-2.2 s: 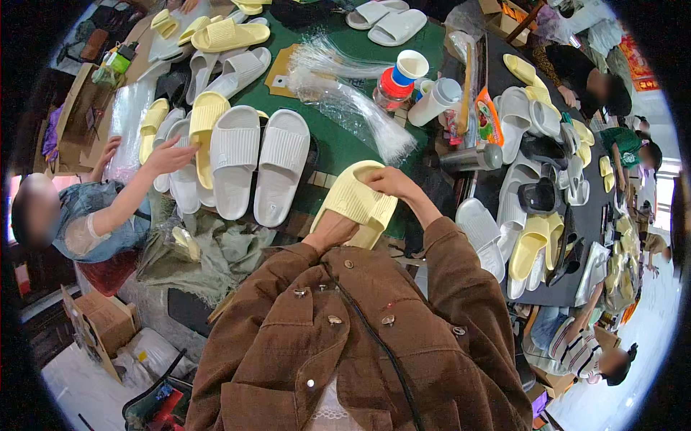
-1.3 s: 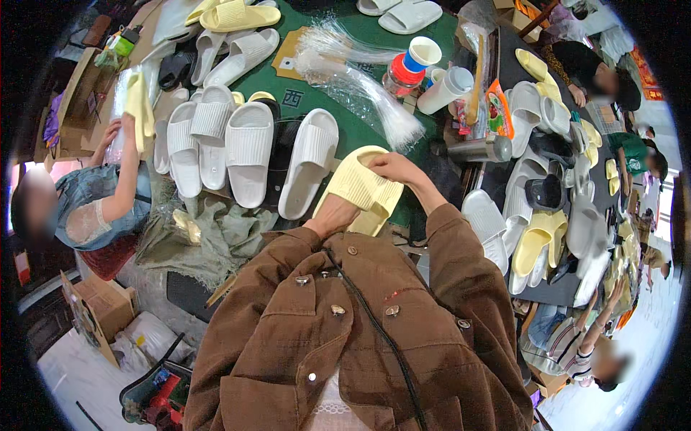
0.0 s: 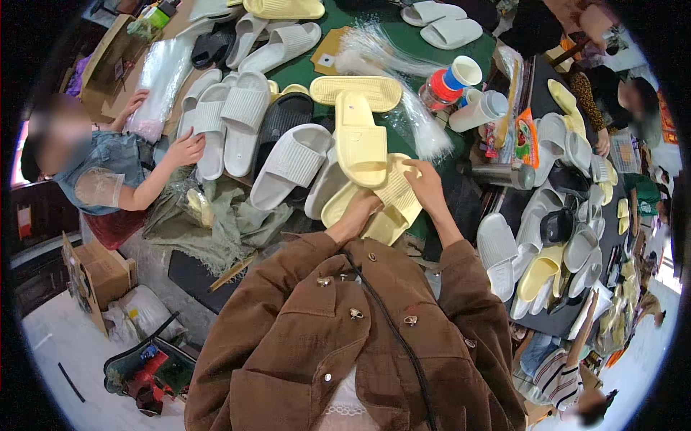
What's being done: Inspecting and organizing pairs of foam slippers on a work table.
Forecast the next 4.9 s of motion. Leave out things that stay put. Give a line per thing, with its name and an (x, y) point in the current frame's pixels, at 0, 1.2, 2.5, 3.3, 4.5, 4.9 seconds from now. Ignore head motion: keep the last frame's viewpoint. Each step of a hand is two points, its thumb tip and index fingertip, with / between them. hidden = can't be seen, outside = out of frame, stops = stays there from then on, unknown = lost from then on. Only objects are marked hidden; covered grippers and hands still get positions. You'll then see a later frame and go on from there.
yellow foam slipper: (348, 200) (367, 192) (359, 203) stops
yellow foam slipper: (396, 201) (396, 196) (394, 218) stops
yellow foam slipper: (361, 138) (359, 109) (391, 172) (386, 170) stops
yellow foam slipper: (356, 91) (348, 90) (408, 132) (403, 142) (407, 138) (401, 130)
light grey foam slipper: (289, 165) (289, 165) (289, 165) (289, 165) (201, 114) (195, 127)
light grey foam slipper: (326, 185) (326, 185) (326, 185) (326, 185) (244, 118) (244, 79)
left hand: (379, 194)/(385, 189) (381, 208)/(387, 203) (350, 204)/(355, 202) (278, 211)/(274, 205) (204, 120)/(207, 114) (295, 165)/(300, 155)
right hand: (407, 173)/(409, 165) (378, 105)/(372, 91) (420, 185)/(414, 158) (531, 214)/(502, 205) (434, 183)/(432, 166) (416, 172)/(402, 155)

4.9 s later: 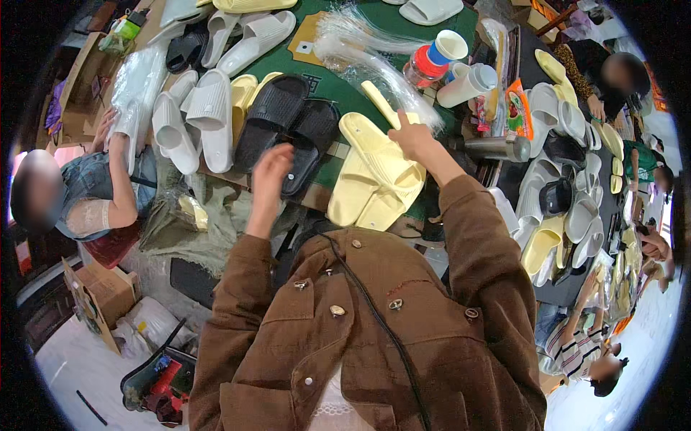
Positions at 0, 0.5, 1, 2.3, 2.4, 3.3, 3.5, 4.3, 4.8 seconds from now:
yellow foam slipper: (352, 190) (356, 177) (271, 147) (226, 125) stops
yellow foam slipper: (390, 200) (386, 214) (330, 154) (263, 127) stops
yellow foam slipper: (376, 151) (408, 141) (441, 189) (363, 167) (355, 165) (365, 174) (372, 173) stops
yellow foam slipper: (389, 111) (439, 124) (500, 170) (401, 153) (400, 163) (402, 185) stops
thin clear plastic tie: hidden hidden hidden hidden hidden hidden (404, 182) (379, 197) (365, 218)
left hand: (282, 158)/(287, 147) (383, 183)/(394, 187) (288, 162)/(296, 160) (348, 172)/(340, 141) (337, 165)/(337, 137) (357, 174)/(363, 158) (400, 192)/(408, 180) (339, 174)/(341, 172) (347, 203)/(350, 200)
right hand: (408, 152)/(392, 136) (443, 168)/(443, 152) (489, 198)/(482, 188) (400, 170)/(410, 172) (405, 175)/(413, 177) (427, 197)/(427, 180) (411, 188)/(420, 172) (418, 220)/(415, 214) (385, 228)/(381, 223)

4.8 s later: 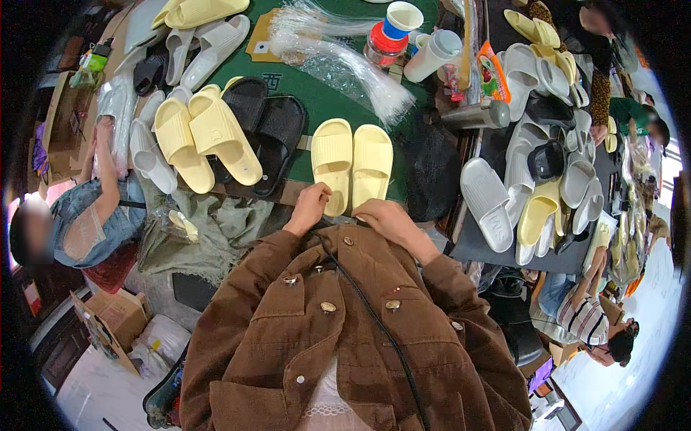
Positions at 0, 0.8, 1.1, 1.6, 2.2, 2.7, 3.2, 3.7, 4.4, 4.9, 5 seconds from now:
yellow foam slipper: (331, 164) (331, 163) (331, 162) (333, 158) (331, 157) (327, 154) (322, 151) (325, 148) (322, 153) (320, 164) (320, 165)
thin clear plastic tie: (343, 208) (349, 195) hidden hidden hidden hidden hidden hidden hidden (355, 146) (355, 146)
left hand: (325, 195)/(327, 192) (344, 184)/(329, 164) (352, 176)/(338, 160) (360, 185)/(345, 169) (357, 173)/(346, 173) (356, 173)/(346, 173) (359, 175)/(346, 171) (362, 173)/(350, 142) (346, 191)/(346, 174) (349, 151)/(351, 146) (351, 150)/(351, 146)
right hand: (363, 216)/(359, 211) (358, 208)/(355, 204) (358, 188)/(356, 185) (367, 188)/(361, 168) (373, 181)/(363, 167) (393, 144)/(392, 143) (391, 131)/(396, 132) (368, 128)/(364, 126) (364, 126)/(362, 125) (362, 147)/(359, 144) (364, 146)/(360, 143)

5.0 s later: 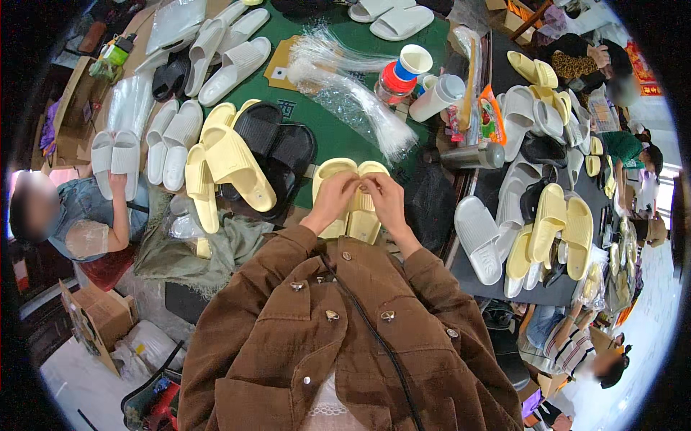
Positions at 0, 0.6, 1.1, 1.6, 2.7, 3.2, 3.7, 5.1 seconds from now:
yellow foam slipper: (333, 197) (333, 198) (332, 199) (332, 198) (332, 187) (330, 185) (309, 166) (149, 148)
yellow foam slipper: (368, 203) (370, 204) (368, 205) (369, 203) (368, 201) (366, 195) (350, 181) (177, 131)
light grey foam slipper: (478, 238) (478, 238) (478, 238) (478, 238) (473, 234) (488, 227) (473, 237) (476, 237)
left hand: (356, 183)/(356, 180) (355, 182)/(354, 182) (354, 183)/(353, 182) (355, 190)/(356, 187) (340, 225)/(349, 213) (349, 223)/(352, 200) (340, 204)/(333, 193) (200, 185)/(186, 184)
right hand: (368, 181)/(364, 177) (365, 188)/(366, 185) (364, 188)/(366, 186) (364, 186)/(367, 187) (493, 245)/(507, 231) (504, 228)/(509, 221) (488, 239)/(499, 232) (489, 242)/(503, 231)

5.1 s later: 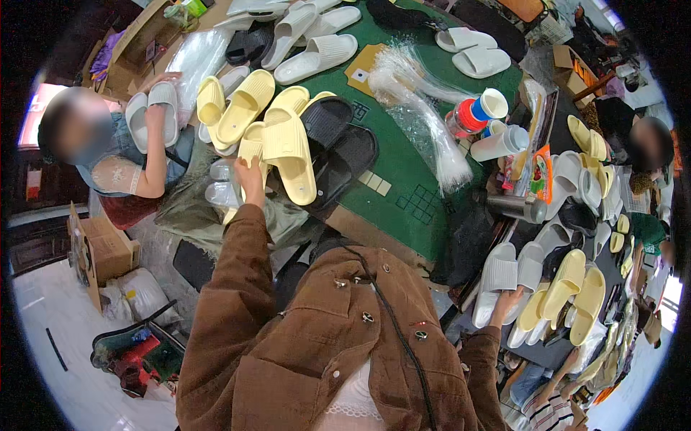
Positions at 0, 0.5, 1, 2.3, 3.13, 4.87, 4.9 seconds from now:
yellow foam slipper: (252, 156) (250, 166) (254, 154) (239, 131) stops
yellow foam slipper: (289, 153) (289, 153) (284, 142) (276, 114) stops
light grey foam slipper: (496, 282) (495, 282) (495, 282) (443, 182) (372, 195) (378, 198) (378, 198)
light grey foam slipper: (528, 272) (528, 272) (529, 272) (513, 193) (407, 218) stops
left hand: (255, 157)/(239, 152) (267, 156)/(235, 149) (263, 143)/(252, 133) (359, 182)/(363, 167) (370, 203)/(366, 175) (376, 213)/(395, 192) (376, 213)/(396, 192)
right hand: (507, 290)/(522, 283) (506, 290)/(522, 282) (506, 287)/(520, 283) (452, 213)/(468, 199) (412, 224)/(424, 210) (470, 184)/(481, 174) (469, 183)/(482, 175)

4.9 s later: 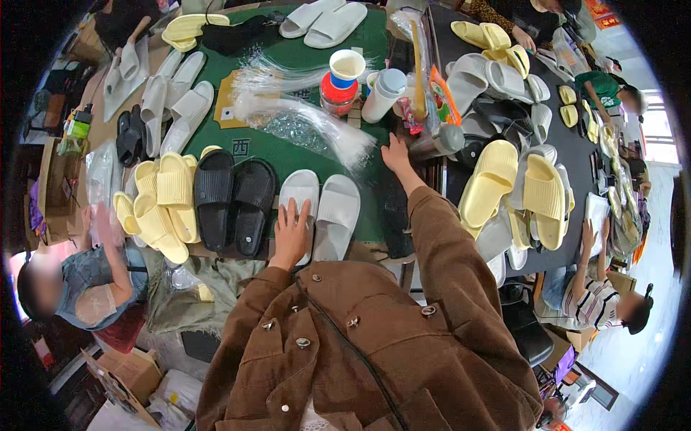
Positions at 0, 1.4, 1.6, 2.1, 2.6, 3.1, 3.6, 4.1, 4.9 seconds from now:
thin clear plastic tie: hidden (400, 159) (406, 161) (423, 168) (414, 197) (410, 206) (445, 233) (382, 244) (328, 240)
left hand: (303, 229)/(308, 202) (305, 235)/(307, 202) (304, 235)/(307, 202) (304, 233)/(307, 202) (316, 177)/(317, 159) (312, 141)/(318, 117) (314, 142)/(317, 126) (369, 261)/(376, 254) (299, 250)/(296, 248)
right hand: (381, 147)/(390, 132) (439, 182)/(426, 166) (449, 183)/(439, 166) (471, 190)/(464, 179) (443, 203)/(445, 196) (458, 236)/(455, 233) (461, 251)/(461, 242) (419, 227)/(413, 225) (355, 240)/(353, 235)

